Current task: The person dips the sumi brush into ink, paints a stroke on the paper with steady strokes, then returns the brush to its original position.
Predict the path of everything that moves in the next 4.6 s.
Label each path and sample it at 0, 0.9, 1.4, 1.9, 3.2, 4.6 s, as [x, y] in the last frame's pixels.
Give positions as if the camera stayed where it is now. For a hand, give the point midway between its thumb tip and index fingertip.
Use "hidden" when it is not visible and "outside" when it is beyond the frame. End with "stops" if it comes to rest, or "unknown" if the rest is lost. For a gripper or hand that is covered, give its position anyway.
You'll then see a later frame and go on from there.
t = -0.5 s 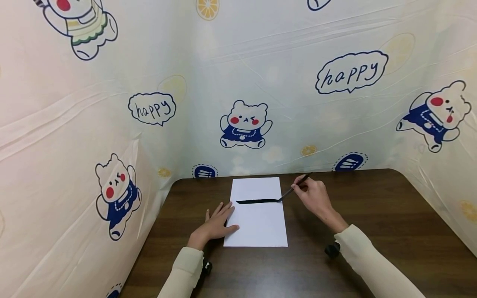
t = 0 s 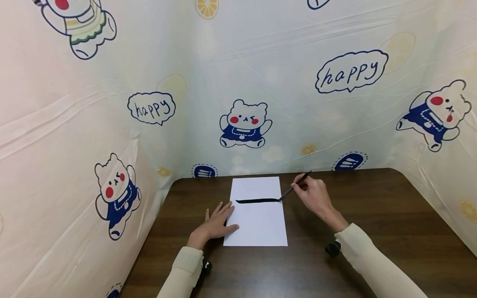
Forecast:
dark sumi brush: [295, 185] [299, 185] [304, 181] [312, 177] [328, 173] [330, 187]
right hand: [287, 184] [292, 183] [296, 181] [302, 178] [323, 173] [317, 184]

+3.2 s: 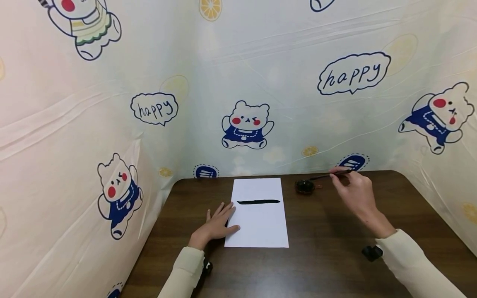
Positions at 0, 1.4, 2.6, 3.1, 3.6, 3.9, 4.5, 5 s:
dark sumi brush: [330, 175] [332, 189] [323, 196] [322, 198] [322, 199] stops
right hand: [325, 174] [319, 186] [316, 201] [316, 207] [316, 208] [316, 210] stops

